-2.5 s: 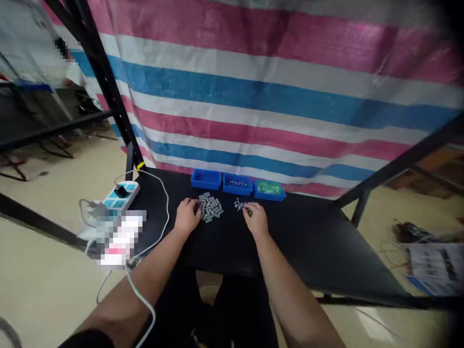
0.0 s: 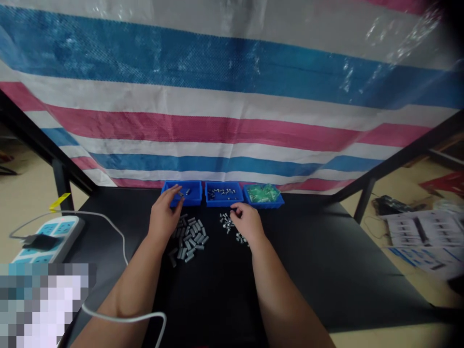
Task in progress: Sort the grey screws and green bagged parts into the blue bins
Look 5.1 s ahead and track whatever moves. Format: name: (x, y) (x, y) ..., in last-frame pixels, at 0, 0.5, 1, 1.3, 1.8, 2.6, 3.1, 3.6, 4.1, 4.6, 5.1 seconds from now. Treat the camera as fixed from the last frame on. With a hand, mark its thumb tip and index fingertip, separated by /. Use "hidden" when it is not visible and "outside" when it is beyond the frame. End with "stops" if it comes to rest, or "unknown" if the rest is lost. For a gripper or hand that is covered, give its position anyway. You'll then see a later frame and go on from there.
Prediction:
left hand: (181, 199)/(182, 188) (181, 206)/(184, 200) (185, 218)/(185, 215) (183, 216)/(183, 214) (181, 204)/(182, 198) (185, 222)/(187, 215) (184, 214)/(187, 208) (182, 206)/(183, 198) (181, 223)/(185, 218) (177, 200)/(176, 198) (177, 206)/(180, 200)
right hand: (232, 211)/(230, 208) (229, 217)/(227, 217) (232, 205)/(232, 193) (232, 207)/(229, 198) (226, 216)/(223, 213) (223, 213)/(222, 211) (224, 210)/(222, 209) (223, 216)/(221, 214) (223, 220)/(220, 220) (228, 209)/(228, 209) (229, 207)/(229, 204)

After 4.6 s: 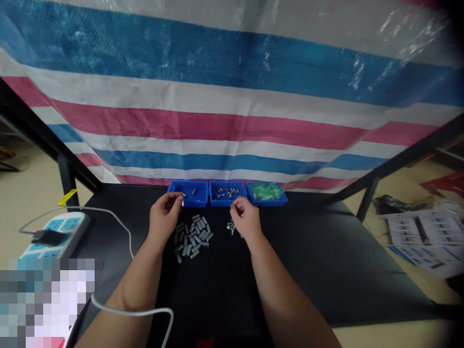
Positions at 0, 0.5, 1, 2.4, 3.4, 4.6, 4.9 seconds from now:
left hand: (182, 197)/(181, 195) (182, 203)/(185, 197) (191, 218)/(192, 211) (199, 220)/(203, 214) (189, 204)/(194, 201) (191, 201)/(193, 197) (191, 203)/(195, 196)

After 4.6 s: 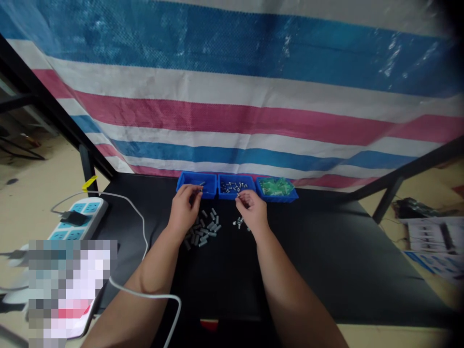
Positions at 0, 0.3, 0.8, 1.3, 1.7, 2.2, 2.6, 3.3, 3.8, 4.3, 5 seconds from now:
left hand: (200, 192)/(203, 188) (200, 194)/(204, 188) (212, 213)/(217, 211) (206, 195)/(204, 195) (199, 196)/(202, 186) (205, 212)/(207, 212) (202, 192)/(199, 194) (208, 219)/(216, 212) (217, 217)/(217, 216) (211, 198)/(211, 197) (197, 206)/(197, 201)
right hand: (237, 199)/(238, 195) (238, 201)/(238, 193) (237, 221)/(235, 223) (233, 203)/(231, 198) (238, 201)/(237, 192) (238, 217)/(235, 215) (234, 202)/(234, 203) (243, 224)/(239, 218) (236, 218)/(234, 219) (237, 199)/(237, 199) (238, 214)/(239, 213)

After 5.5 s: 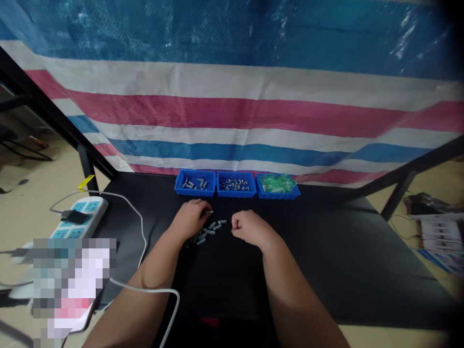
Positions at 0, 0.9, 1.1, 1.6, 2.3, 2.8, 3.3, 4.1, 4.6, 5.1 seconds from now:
left hand: (210, 213)/(212, 211) (197, 190)/(196, 187) (200, 192)/(199, 186) (203, 195)/(199, 180) (199, 220)/(208, 212) (203, 212)/(203, 210) (199, 196)/(195, 195) (194, 193)/(193, 190) (196, 217)/(199, 214) (195, 217)/(199, 212)
right hand: (237, 233)/(237, 232) (232, 219)/(229, 211) (239, 218)/(235, 214) (235, 210)/(233, 210) (236, 219)/(232, 215) (236, 214)/(232, 211) (230, 210)/(227, 203) (237, 200)/(236, 197) (233, 206)/(234, 203) (236, 208)/(236, 208)

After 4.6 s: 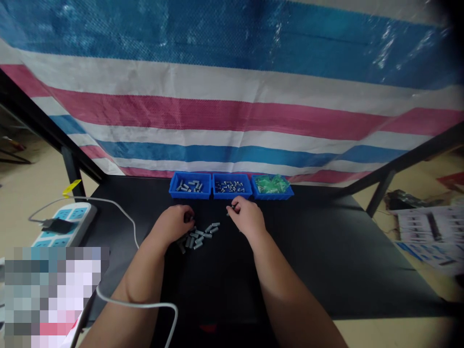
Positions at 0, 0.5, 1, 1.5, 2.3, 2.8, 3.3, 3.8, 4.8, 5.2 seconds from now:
left hand: (192, 221)/(195, 218) (191, 220)/(195, 215) (194, 215)/(199, 210) (195, 212)/(199, 209) (198, 195)/(194, 180) (192, 223)/(197, 211) (193, 220)/(196, 215) (198, 213)/(201, 209) (198, 202)/(200, 189) (214, 202)/(219, 191)
right hand: (230, 208)/(231, 205) (233, 210)/(232, 211) (232, 204)/(234, 208) (227, 195)/(230, 187) (232, 208)/(230, 208) (232, 202)/(229, 200) (237, 215)/(234, 212) (231, 215)/(229, 215) (242, 220)/(239, 212) (243, 216)/(238, 214)

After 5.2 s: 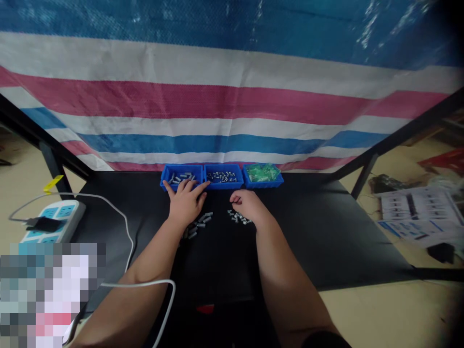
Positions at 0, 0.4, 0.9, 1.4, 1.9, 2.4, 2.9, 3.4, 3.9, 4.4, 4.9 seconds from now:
left hand: (206, 193)/(211, 182) (209, 189)/(211, 181) (209, 189)/(208, 187) (208, 196)/(207, 192) (207, 200)/(208, 193) (211, 200)/(210, 193) (186, 222)/(186, 208) (178, 221)/(182, 216) (182, 193)/(186, 182) (195, 213)/(198, 209) (189, 191)/(188, 184)
right hand: (236, 205)/(230, 203) (242, 191)/(243, 186) (247, 195)/(247, 189) (246, 206)/(247, 197) (248, 207)/(248, 197) (249, 205)/(251, 194) (256, 202)/(259, 203) (239, 202)/(237, 199) (230, 216)/(229, 210) (225, 205)/(220, 203) (231, 216)/(229, 214)

